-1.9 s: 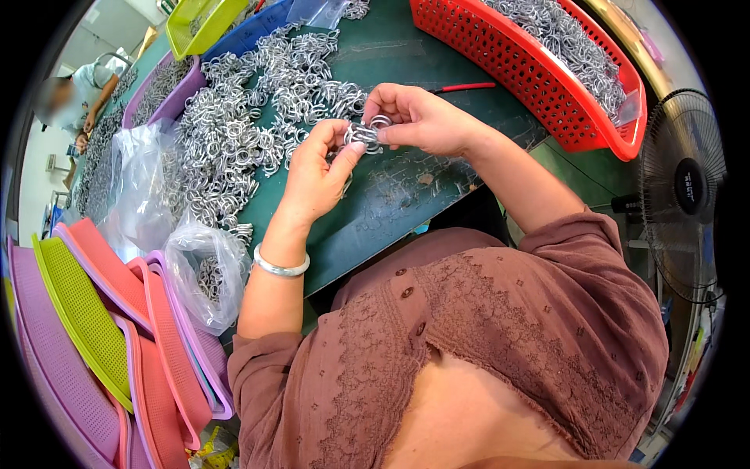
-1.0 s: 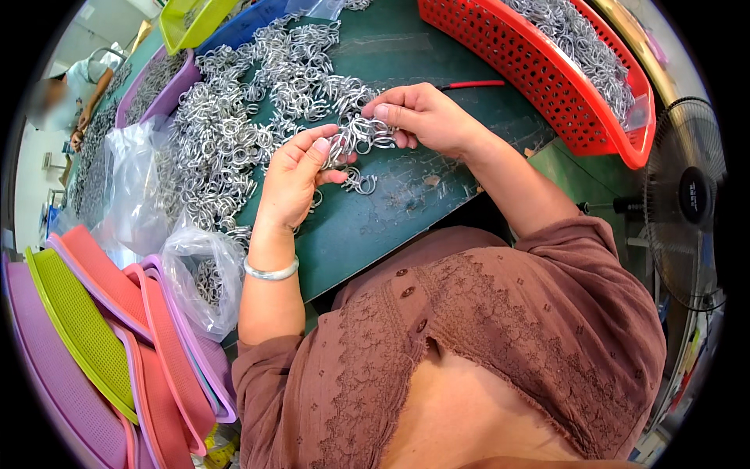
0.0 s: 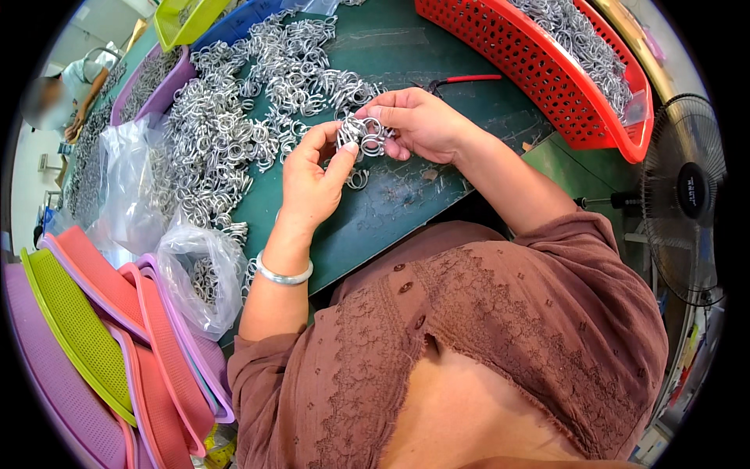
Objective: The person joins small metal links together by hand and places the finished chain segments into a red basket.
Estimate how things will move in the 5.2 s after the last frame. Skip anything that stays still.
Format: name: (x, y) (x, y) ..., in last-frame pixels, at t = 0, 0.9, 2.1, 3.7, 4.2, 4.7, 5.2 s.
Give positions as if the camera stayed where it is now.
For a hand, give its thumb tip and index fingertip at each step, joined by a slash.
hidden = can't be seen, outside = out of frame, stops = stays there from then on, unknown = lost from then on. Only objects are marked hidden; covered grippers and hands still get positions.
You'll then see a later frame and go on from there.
left hand: (352, 144)/(351, 129) (338, 140)/(346, 129) (345, 150)/(343, 118) (353, 152)/(345, 119) (343, 155)/(343, 119) (346, 152)/(349, 115) (344, 148)/(353, 146)
right hand: (370, 112)/(358, 121) (370, 115)/(350, 111) (371, 100)/(358, 105) (361, 110)/(357, 113) (361, 128)/(351, 117) (368, 129)/(353, 107) (369, 137)/(354, 112)

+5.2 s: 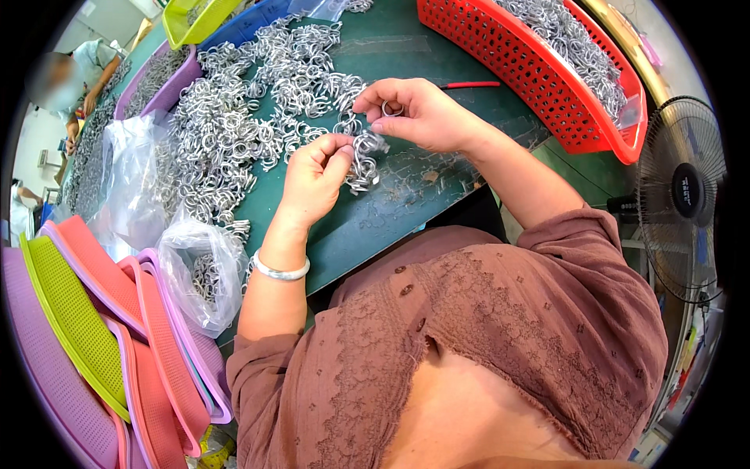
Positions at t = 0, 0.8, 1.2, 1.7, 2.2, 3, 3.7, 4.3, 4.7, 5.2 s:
tangled cluster of silver metal links: (364, 150) (354, 149) (355, 146) (362, 135) (361, 141) (359, 139) (364, 135) (357, 131) stops
left hand: (348, 149)/(357, 147) (337, 135)/(345, 137) (339, 137)/(345, 137) (354, 154)/(349, 132) (346, 144)/(350, 130) (341, 145)/(344, 129) (356, 154)/(353, 129) (350, 146)/(345, 123) (348, 141)/(347, 129) (348, 141)/(348, 136)
right hand: (373, 138)/(358, 114) (372, 154)/(361, 132) (372, 148)/(357, 126) (374, 141)/(360, 126) (381, 144)/(361, 125) (381, 143)/(360, 126) (386, 136)/(361, 122) (374, 121)/(360, 118) (374, 127)/(350, 110) (372, 130)/(355, 113)

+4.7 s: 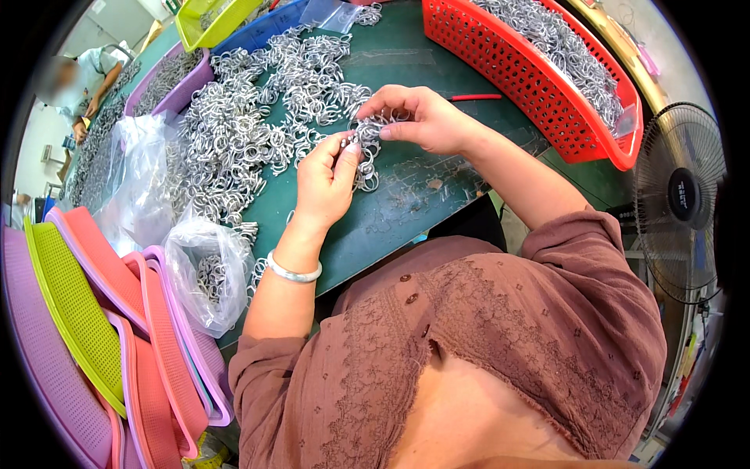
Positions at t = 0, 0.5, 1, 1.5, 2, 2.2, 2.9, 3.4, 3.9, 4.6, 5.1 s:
tangled cluster of silver metal links: (367, 136) (368, 135) (363, 138) (364, 141) (363, 134) (361, 141) (364, 145) (364, 152) (367, 153) (351, 149) (382, 139)
left hand: (358, 148)/(357, 137) (358, 148)/(358, 143) (362, 149)/(359, 140) (353, 146)/(360, 140) (354, 149)/(352, 134) (349, 149)/(356, 134) (355, 151)/(357, 138) (354, 156)/(361, 146) (355, 159)/(359, 151) (346, 152)/(345, 152) (371, 148)/(366, 132)
right hand: (383, 135)/(361, 118) (382, 138)/(365, 121) (371, 142)/(356, 130) (371, 135)/(359, 130) (376, 133)/(359, 110) (379, 142)/(358, 115) (378, 151)/(371, 133) (385, 156)/(363, 135) (386, 161)/(369, 142) (391, 159)/(372, 144) (397, 158)/(381, 127)

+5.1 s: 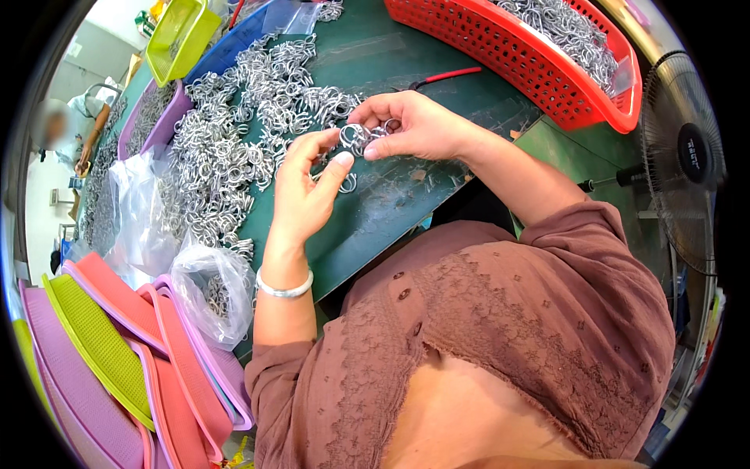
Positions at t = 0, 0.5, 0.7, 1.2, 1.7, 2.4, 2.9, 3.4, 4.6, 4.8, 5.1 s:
tangled cluster of silver metal links: (352, 140) (351, 139) (356, 148) (361, 145) (362, 144) (365, 142) (365, 141) (374, 138) stops
left hand: (341, 152)/(335, 136) (327, 141)/(336, 134) (334, 147)/(339, 139) (341, 143)/(350, 132) (343, 144)/(354, 125) (345, 142)/(361, 130) (345, 142)/(356, 139) (351, 142)/(368, 140) (356, 139)/(378, 142) stops
right hand: (370, 157)/(350, 127) (409, 140)/(376, 110) (414, 131)/(384, 112) (428, 110)/(391, 95) (423, 110)/(392, 94) (390, 142)/(371, 130) (393, 142)/(377, 130) (397, 130)/(384, 128) (395, 131)/(383, 130) (395, 135)/(386, 130) (395, 136)/(389, 132)

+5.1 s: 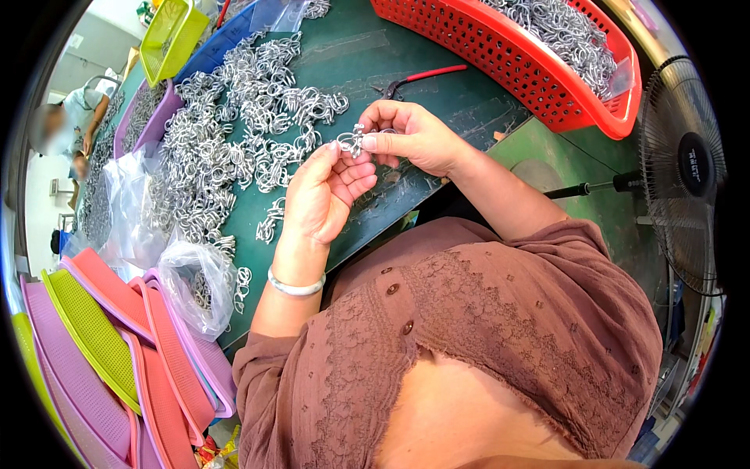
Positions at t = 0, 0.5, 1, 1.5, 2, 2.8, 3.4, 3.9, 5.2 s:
tangled cluster of silver metal links: (352, 142) (357, 143) (358, 144) outside hidden hidden hidden hidden hidden
small bunch of silver metal links: hidden hidden hidden hidden hidden (313, 178) (314, 168) (315, 161) (328, 150)
left hand: (328, 144)/(351, 148) (329, 144)/(345, 150) (325, 152)/(340, 163) (315, 157)/(330, 167) (298, 157)/(310, 162) (304, 190)/(297, 165) (319, 193)/(309, 154) (308, 180)/(313, 150) (327, 168)/(323, 160)
right hand: (365, 140)/(362, 135) (367, 132)/(361, 140) (373, 137)/(370, 140) outside outside (332, 195)/(326, 171) (323, 158)/(320, 157) (330, 146)/(320, 144) (345, 151)/(329, 120)

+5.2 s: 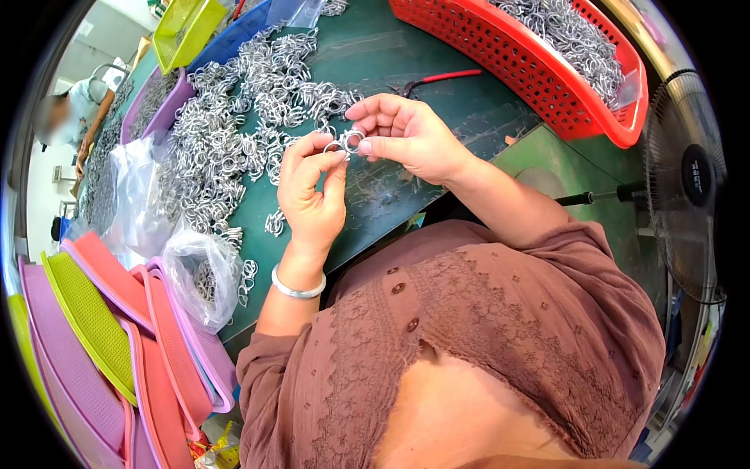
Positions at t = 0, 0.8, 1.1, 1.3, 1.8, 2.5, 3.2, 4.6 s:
small bunch of silver metal links: (346, 144) (346, 153) (348, 155) (349, 156) (356, 150) (354, 152) (373, 140) (336, 156)
left hand: (344, 162)/(341, 153) (346, 164)/(336, 140) (346, 165)/(340, 139) (350, 168)/(343, 140) (359, 171)/(339, 132) (352, 170)/(295, 127) (325, 165)/(318, 143) (339, 169)/(331, 137)
right hand: (364, 145)/(349, 115) (367, 144)/(351, 116) (371, 142)/(354, 118) (371, 141)/(355, 120) (376, 134)/(358, 113) (381, 141)/(359, 119) (375, 126)/(365, 124) (357, 151)/(353, 144)

